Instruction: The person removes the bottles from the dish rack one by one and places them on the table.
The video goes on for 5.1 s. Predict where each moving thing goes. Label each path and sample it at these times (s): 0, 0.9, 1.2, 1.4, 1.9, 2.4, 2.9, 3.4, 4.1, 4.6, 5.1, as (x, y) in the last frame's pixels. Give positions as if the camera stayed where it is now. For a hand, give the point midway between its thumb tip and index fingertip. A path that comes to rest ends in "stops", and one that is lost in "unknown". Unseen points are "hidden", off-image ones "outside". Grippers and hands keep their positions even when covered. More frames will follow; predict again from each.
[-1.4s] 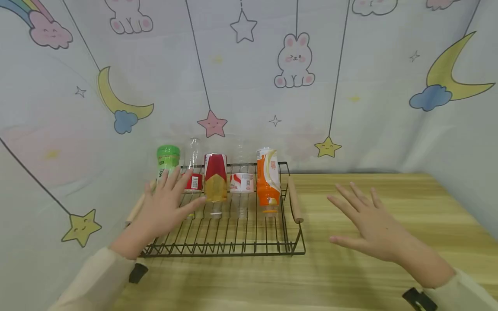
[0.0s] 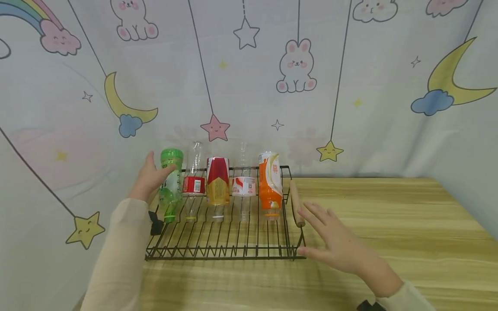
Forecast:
green plastic tea bottle: (171, 183) (172, 182) (171, 183) (171, 183) (170, 181) (168, 173) (171, 170) (178, 166) (217, 166) (241, 175) (254, 194)
left hand: (161, 157) (165, 169) (167, 170) (168, 171) (169, 170) (167, 162) (170, 155) (178, 152) (217, 153) (244, 165) (261, 185)
right hand: (292, 227) (291, 228) (291, 228) (291, 228) (290, 228) (290, 227) (291, 226) (295, 217) (298, 201) (290, 191) (282, 193)

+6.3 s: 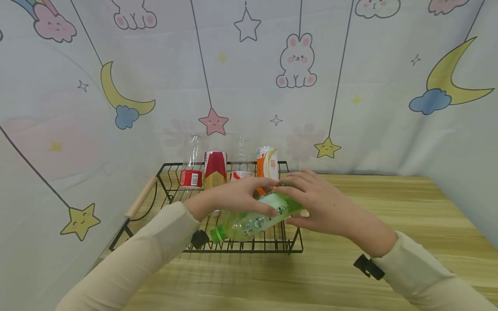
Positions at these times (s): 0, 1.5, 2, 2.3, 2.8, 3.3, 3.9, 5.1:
green plastic tea bottle: (263, 214) (302, 187) (343, 174) (366, 165) (408, 158) (428, 163) (446, 174) (443, 194)
left hand: (274, 198) (263, 183) (246, 173) (232, 163) (207, 154) (190, 149) (181, 152) (187, 166)
right hand: (275, 206) (317, 184) (354, 177) (377, 173) (410, 169) (428, 176) (437, 188) (437, 205)

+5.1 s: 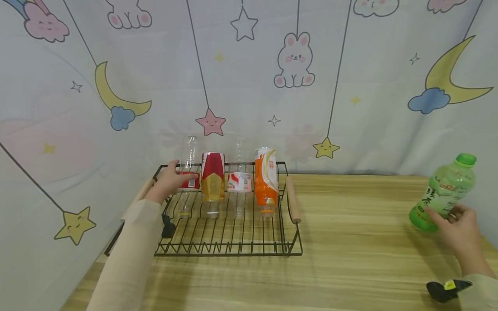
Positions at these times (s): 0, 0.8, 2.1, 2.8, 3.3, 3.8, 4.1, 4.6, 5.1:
clear cola bottle with red label: (188, 177) (189, 177) (183, 168) (189, 163) (202, 164) (222, 171) (232, 178) (246, 188) (260, 198)
left hand: (184, 167) (186, 172) (180, 162) (186, 156) (200, 158) (219, 166) (228, 173) (243, 184) (257, 194)
right hand: (437, 205) (435, 208) (454, 202) (469, 190) unknown

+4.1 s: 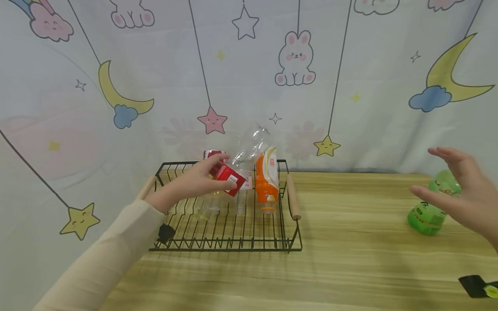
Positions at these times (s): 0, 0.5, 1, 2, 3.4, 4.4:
clear cola bottle with red label: (233, 176) (246, 185) (260, 195) (275, 211) (281, 219) (300, 202)
left hand: (229, 171) (243, 181) (257, 192) (274, 204) (279, 210) (258, 185)
right hand: (417, 167) (373, 173) (341, 186) (294, 200) (285, 214) (307, 199)

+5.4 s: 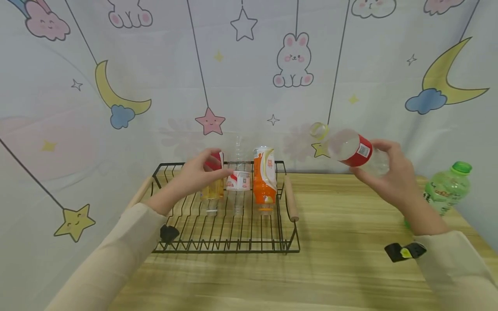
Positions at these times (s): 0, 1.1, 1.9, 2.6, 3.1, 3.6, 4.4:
clear cola bottle with red label: (355, 149) (381, 144) (387, 161) (391, 174) stops
left hand: (224, 160) (200, 152) (204, 166) (206, 171) (207, 174) (208, 174) (206, 171)
right hand: (356, 158) (376, 153) (377, 167) (382, 178) (383, 179) (383, 179) (390, 170)

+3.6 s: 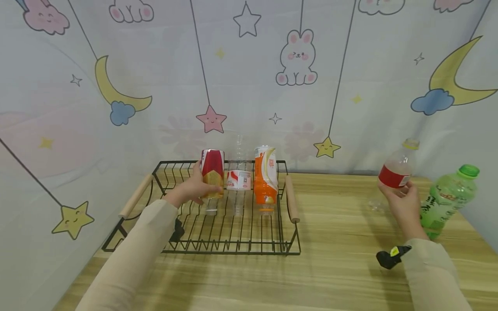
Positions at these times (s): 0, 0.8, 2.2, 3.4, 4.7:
bottle with red and gold label: (212, 178) (210, 175) (231, 171) (272, 196) (279, 219)
left hand: (208, 173) (206, 169) (226, 166) (266, 191) (281, 205)
right hand: (387, 180) (394, 172) (397, 136) (302, 180) (279, 217)

